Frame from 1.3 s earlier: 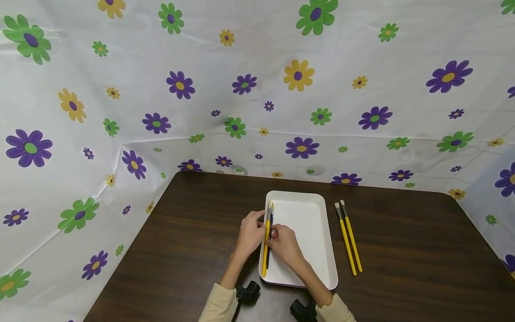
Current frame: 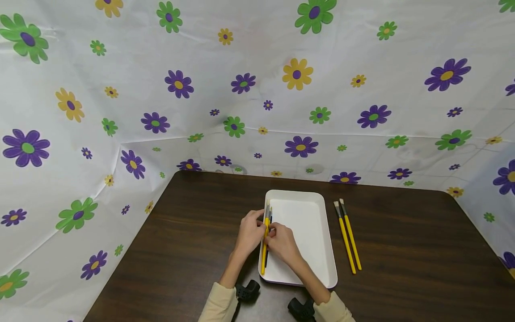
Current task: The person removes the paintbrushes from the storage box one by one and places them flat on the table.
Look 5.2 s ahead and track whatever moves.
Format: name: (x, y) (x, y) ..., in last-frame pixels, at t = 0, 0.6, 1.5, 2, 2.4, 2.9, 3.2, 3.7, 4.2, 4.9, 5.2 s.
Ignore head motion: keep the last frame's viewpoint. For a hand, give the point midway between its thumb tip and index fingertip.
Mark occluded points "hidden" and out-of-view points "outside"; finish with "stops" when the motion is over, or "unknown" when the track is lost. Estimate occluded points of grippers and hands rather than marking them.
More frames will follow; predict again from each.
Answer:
thick yellow paintbrush: (266, 239) (268, 238) (273, 233) (283, 224) (299, 216) (312, 213) (323, 212) (340, 213) (351, 217) (359, 223) (361, 228)
right hand: (270, 235) (271, 234) (277, 229) (287, 222) (303, 216) (316, 213) (326, 212) (344, 212) (356, 217) (365, 223) (367, 227)

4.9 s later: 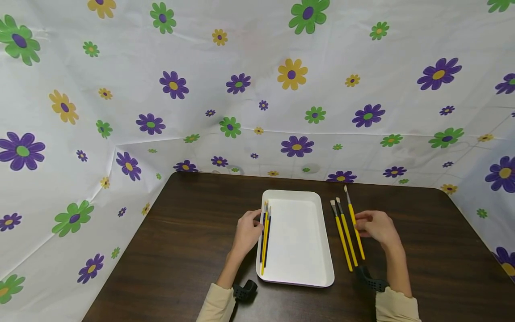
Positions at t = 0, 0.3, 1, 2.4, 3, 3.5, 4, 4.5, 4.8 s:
thick yellow paintbrush: (354, 222) (356, 225) (354, 232) (350, 235) stops
right hand: (362, 222) (363, 225) (362, 231) (355, 213) (336, 209) (325, 211) (312, 214) (301, 217) (296, 218)

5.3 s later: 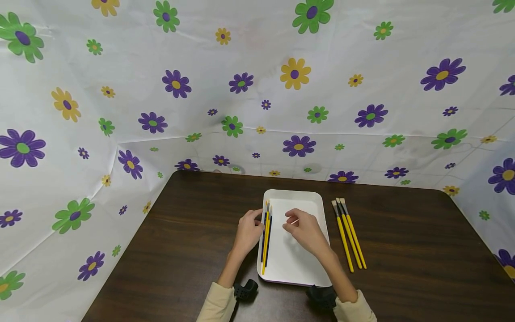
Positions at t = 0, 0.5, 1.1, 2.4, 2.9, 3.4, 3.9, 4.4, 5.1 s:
right hand: (289, 223) (285, 224) (277, 229) (271, 231) (269, 233) (267, 235) (268, 235) (270, 234) (273, 231)

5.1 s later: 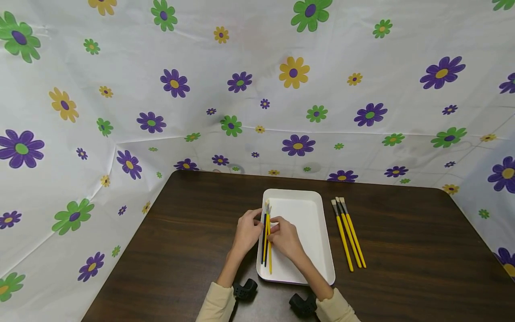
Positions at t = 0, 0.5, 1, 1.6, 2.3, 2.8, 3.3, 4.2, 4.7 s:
thin yellow paintbrush: (270, 238) (279, 232) (293, 222) (304, 217) (319, 214) (331, 213) (341, 212) (355, 215) (359, 218)
right hand: (272, 230) (282, 224) (296, 217) (308, 213) (323, 210) (335, 208) (346, 209) (361, 213) (365, 215)

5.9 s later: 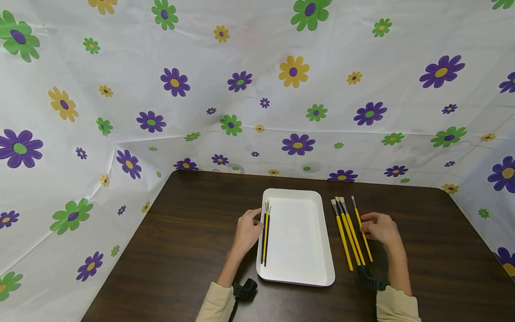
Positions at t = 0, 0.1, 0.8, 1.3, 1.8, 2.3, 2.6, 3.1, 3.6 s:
right hand: (368, 224) (368, 224) (369, 225) (370, 222) (370, 219) (368, 214) (365, 210) (360, 206) (355, 204)

